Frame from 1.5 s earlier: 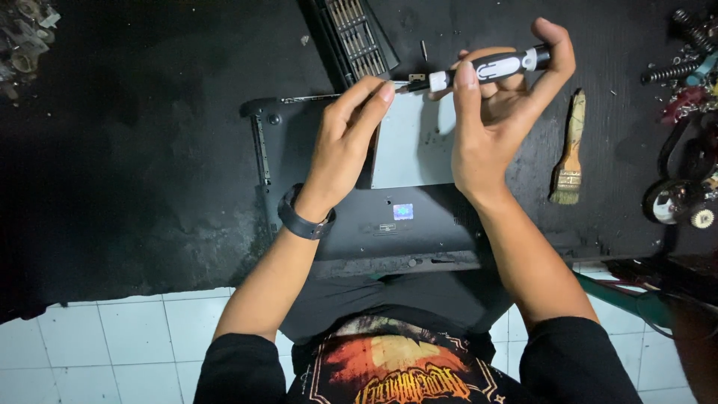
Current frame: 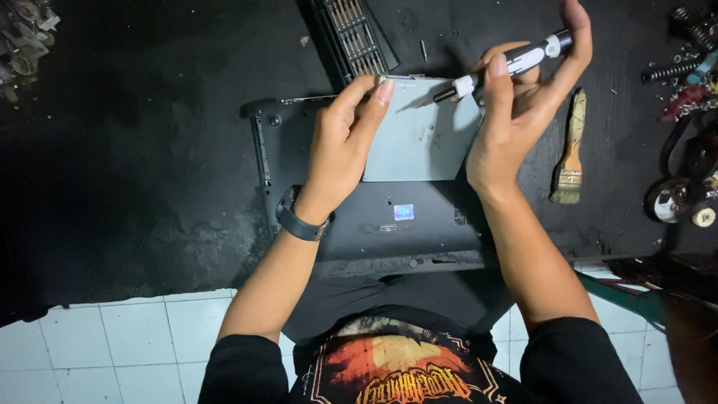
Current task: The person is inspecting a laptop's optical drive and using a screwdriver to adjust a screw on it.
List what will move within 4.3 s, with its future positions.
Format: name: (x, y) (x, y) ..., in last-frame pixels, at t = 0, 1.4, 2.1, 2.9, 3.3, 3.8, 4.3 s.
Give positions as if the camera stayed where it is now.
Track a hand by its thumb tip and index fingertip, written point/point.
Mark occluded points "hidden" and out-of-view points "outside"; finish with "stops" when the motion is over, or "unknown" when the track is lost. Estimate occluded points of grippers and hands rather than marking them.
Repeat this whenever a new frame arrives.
black and white screwdriver: (501, 68) (486, 77) (487, 72) (482, 69) (476, 71) stops
left hand: (387, 91)/(383, 116) (400, 103)/(386, 119) (401, 105)/(403, 79) (402, 105)/(370, 128) (403, 107)/(384, 123) (404, 108)/(384, 123) (403, 107)/(392, 117)
right hand: (502, 60)/(572, 15) (474, 71)/(565, 37) (476, 64)/(562, 30) (473, 65)/(554, 31) (466, 70)/(537, 32) (463, 71)/(535, 32) (462, 66)/(533, 32)

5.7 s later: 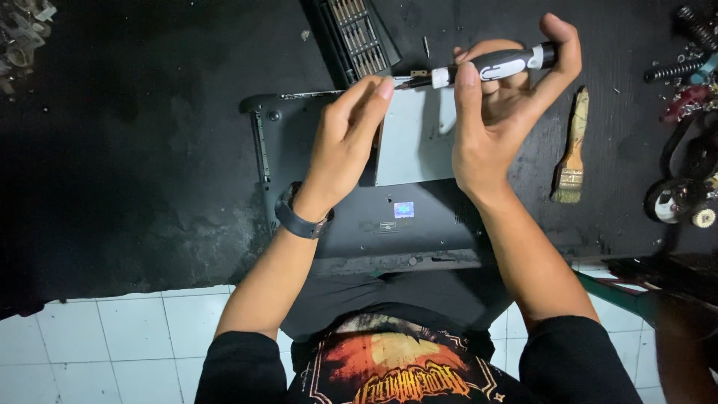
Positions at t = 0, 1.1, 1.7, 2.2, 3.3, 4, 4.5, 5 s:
black and white screwdriver: (480, 70) (502, 71) (500, 73) (507, 71) (500, 76) (509, 70) (493, 62) (511, 67)
left hand: (388, 90)/(387, 119) (391, 90)/(393, 111) (391, 89)/(390, 115) (398, 95)/(395, 113) (394, 100)/(379, 128) (403, 100)/(399, 82) (398, 92)/(402, 75) (397, 91)/(397, 84)
right hand: (469, 64)/(546, 29) (494, 66)/(577, 28) (494, 66)/(575, 29) (500, 67)/(584, 32) (489, 83)/(559, 47) (504, 73)/(569, 44) (490, 64)/(549, 32) (503, 67)/(584, 37)

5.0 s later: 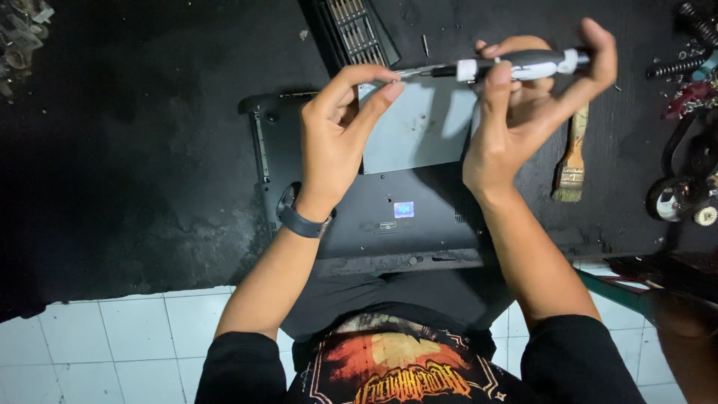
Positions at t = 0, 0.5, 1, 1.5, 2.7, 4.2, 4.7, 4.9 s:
silver optical drive: (416, 120) (411, 119) (411, 119) (412, 118) (431, 118) (434, 121) stops
black and white screwdriver: (510, 66) (504, 89) (497, 89) (487, 95) (470, 98) (433, 122) (443, 119) (440, 123)
left hand: (395, 91)/(395, 84) (398, 95)/(396, 94) (401, 97)/(400, 95) (405, 98)/(389, 71) (413, 111)/(417, 81) (404, 111)/(392, 110) (410, 111)/(400, 110) (412, 112)/(405, 106)
right hand: (502, 66)/(584, 35) (490, 92)/(590, 60) (483, 92)/(582, 60) (465, 93)/(579, 72) (449, 99)/(536, 107) (410, 117)/(456, 138) (415, 121)/(501, 151) (410, 110)/(485, 137)

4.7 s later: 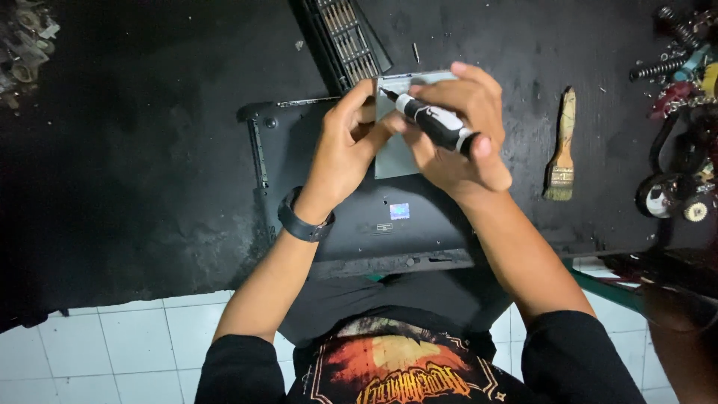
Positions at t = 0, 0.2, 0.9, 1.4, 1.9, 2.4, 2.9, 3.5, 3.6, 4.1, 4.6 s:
silver optical drive: (426, 122) (427, 125) (429, 124) (429, 129) (429, 130) (430, 135) (432, 135) (432, 133) (432, 130) (285, 33) (300, 46)
black and white screwdriver: (430, 119) (428, 124) (426, 133) (427, 133) (435, 136) (438, 132) (440, 129) (434, 128) (444, 118) (617, 21) (536, 8)
left hand: (402, 115)/(393, 114) (404, 115)/(397, 111) (400, 120)/(401, 94) (402, 122)/(402, 98) (403, 124)/(405, 101) (408, 124)/(409, 99) (406, 127)/(407, 109) (405, 121)/(404, 109) (403, 122)/(401, 108) (233, 80)/(210, 49) (243, 79)/(237, 44)
right hand: (405, 123)/(481, 146) (401, 113)/(468, 134) (396, 123)/(458, 167) (397, 125)/(457, 165) (402, 124)/(470, 158) (400, 121)/(486, 164) (396, 122)/(484, 155) (400, 120)/(487, 150) (400, 117)/(501, 137) (609, 22)/(695, 29) (530, 7)/outside

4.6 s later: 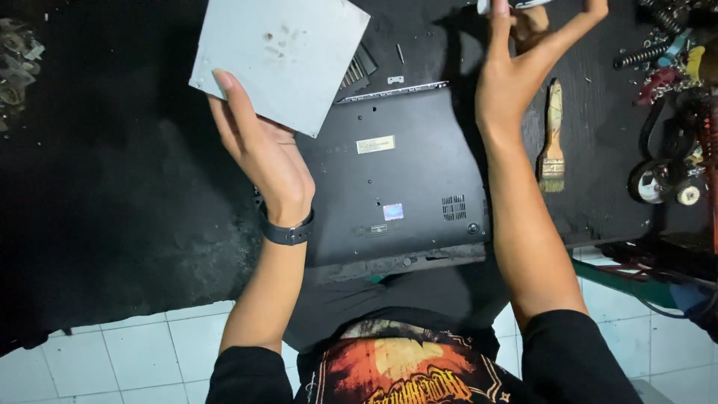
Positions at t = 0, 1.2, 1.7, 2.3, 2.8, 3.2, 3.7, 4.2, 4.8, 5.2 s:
silver optical drive: (279, 54) (316, 44) (330, 46) (330, 47) (328, 46) (327, 42) (325, 36) (331, 36) (326, 33) (321, 34)
black and white screwdriver: (514, 2) (493, 17) (442, 58) (411, 78) (410, 78) (417, 78) (425, 74) (448, 60) (465, 51) (464, 52)
left hand: (224, 90)/(217, 55) (308, 80)/(271, 35) (321, 86)/(288, 38) (326, 89)/(288, 41) (326, 88)/(289, 42) (334, 103)/(297, 46) (361, 121)/(294, 44) (360, 118)/(306, 45) (355, 112)/(296, 40) (345, 109)/(296, 39)
right hand: (507, 2)/outside (483, 27)/outside (431, 77)/(484, 11) (396, 94)/(448, 32) (394, 94)/(447, 33) (396, 93)/(457, 34) (404, 93)/(466, 33) (430, 75)/(500, 22) (450, 64)/(522, 14) (449, 62)/(523, 14)

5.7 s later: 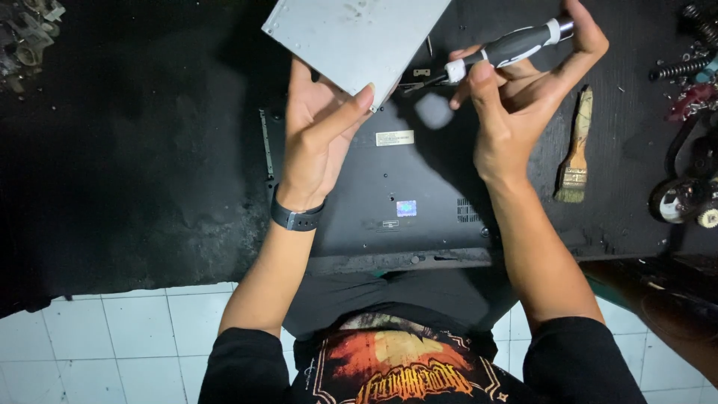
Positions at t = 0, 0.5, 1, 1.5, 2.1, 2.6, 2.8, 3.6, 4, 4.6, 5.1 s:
silver optical drive: (357, 19) (387, 32) (390, 34) (379, 28) (356, 20) (358, 18) (357, 19) (357, 19) (354, 20) (353, 24) (350, 28)
black and white screwdriver: (497, 54) (491, 70) (487, 71) (484, 68) (463, 67) (463, 67) (461, 69) (461, 72) (459, 70) (460, 73) (431, 113)
left hand: (367, 95)/(329, 22) (377, 103)/(361, 36) (386, 107)/(364, 38) (361, 91)/(345, 26) (310, 65)/(326, 19) (311, 66)/(326, 19) (310, 65)/(329, 20) (311, 66)/(326, 21) (314, 68)/(322, 18) (358, 82)/(324, 26) (364, 81)/(321, 25)
right hand: (478, 66)/(563, 15) (474, 87)/(554, 38) (470, 81)/(545, 39) (467, 78)/(543, 36) (444, 81)/(522, 35) (446, 83)/(519, 35) (443, 84)/(519, 36) (442, 85)/(521, 38) (438, 82)/(518, 39) (438, 80)/(524, 39) (421, 120)/(481, 116)

